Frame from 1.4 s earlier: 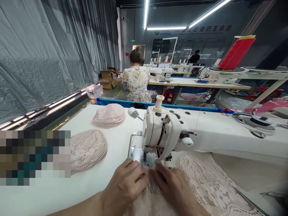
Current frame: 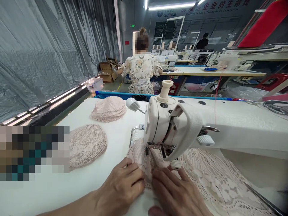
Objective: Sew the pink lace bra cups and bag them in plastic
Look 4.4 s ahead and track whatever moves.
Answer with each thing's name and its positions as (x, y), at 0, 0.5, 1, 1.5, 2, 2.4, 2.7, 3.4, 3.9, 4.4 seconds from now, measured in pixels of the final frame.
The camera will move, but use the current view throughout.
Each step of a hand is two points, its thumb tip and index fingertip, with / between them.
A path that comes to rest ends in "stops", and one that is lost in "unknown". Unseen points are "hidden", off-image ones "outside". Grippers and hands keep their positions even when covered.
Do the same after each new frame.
pink lace bra cup with mesh lining: (146, 163) (146, 166) (146, 163) (144, 165) (146, 159) (147, 161) (147, 160) (147, 160) (145, 153) (143, 147)
left hand: (148, 188)/(145, 189) (132, 170)/(127, 185) (137, 174)/(138, 182) (127, 166)/(125, 180) (148, 179)/(151, 183) (150, 170)/(146, 178) (150, 175)/(149, 181) (151, 178)/(151, 181) (149, 171)/(151, 171) (147, 160)/(148, 162)
right hand: (155, 202)/(153, 187) (164, 197)/(152, 190) (165, 186)/(153, 189) (164, 186)/(153, 190) (162, 183)/(154, 187) (165, 176)/(158, 181) (165, 181)/(157, 186) (164, 183)/(159, 195) (153, 205)/(152, 165) (151, 181)/(149, 154)

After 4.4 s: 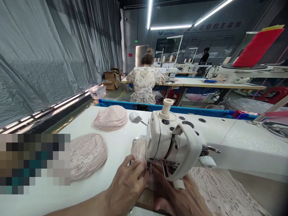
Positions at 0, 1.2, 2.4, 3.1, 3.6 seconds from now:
pink lace bra cup with mesh lining: (144, 161) (145, 162) (102, 211) outside outside
left hand: (147, 175)/(149, 178) (140, 175)/(141, 177) outside (136, 203)/(133, 196) (131, 180)/(129, 185)
right hand: (152, 201)/(150, 170) (159, 204)/(155, 179) outside outside/(148, 215) outside/(148, 208)

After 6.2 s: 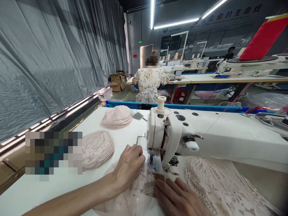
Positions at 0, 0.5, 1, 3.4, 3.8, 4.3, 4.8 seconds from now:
pink lace bra cup with mesh lining: (133, 189) (134, 171) (133, 158) (128, 159) outside hidden hidden
left hand: (139, 158)/(144, 160) (154, 168)/(154, 158) (146, 151)/(144, 159) (111, 171)/(113, 180) outside unknown
right hand: (164, 195)/(154, 190) (155, 190)/(151, 182) (154, 189)/(151, 172) (141, 205)/(137, 182) outside unknown

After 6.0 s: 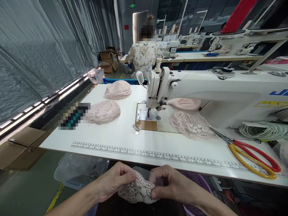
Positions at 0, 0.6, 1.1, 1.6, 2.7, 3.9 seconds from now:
pink lace bra cup with mesh lining: (139, 187) (145, 184) (145, 194) (142, 194) (149, 195) (154, 199)
left hand: (139, 173)/(144, 184) (144, 192)/(140, 186) (137, 196)/(141, 200) (141, 193)/(139, 195) (147, 193)/(146, 198) (154, 200)/(154, 198)
right hand: (151, 201)/(153, 193) (151, 186)/(155, 187) unknown

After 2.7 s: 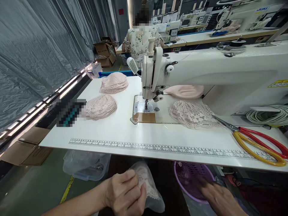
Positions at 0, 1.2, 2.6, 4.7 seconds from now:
pink lace bra cup with mesh lining: (147, 186) (150, 191) (135, 187) (153, 132)
left hand: (145, 185)/(143, 189) (150, 192)/(151, 189) (144, 181)/(130, 185) (139, 139)/(135, 135)

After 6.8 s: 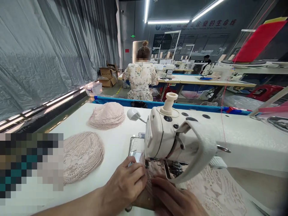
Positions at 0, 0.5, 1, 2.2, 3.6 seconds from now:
right hand: (157, 202)/(150, 189) (161, 194)/(149, 184) (154, 208)/(151, 182) (157, 197)/(152, 187) unknown

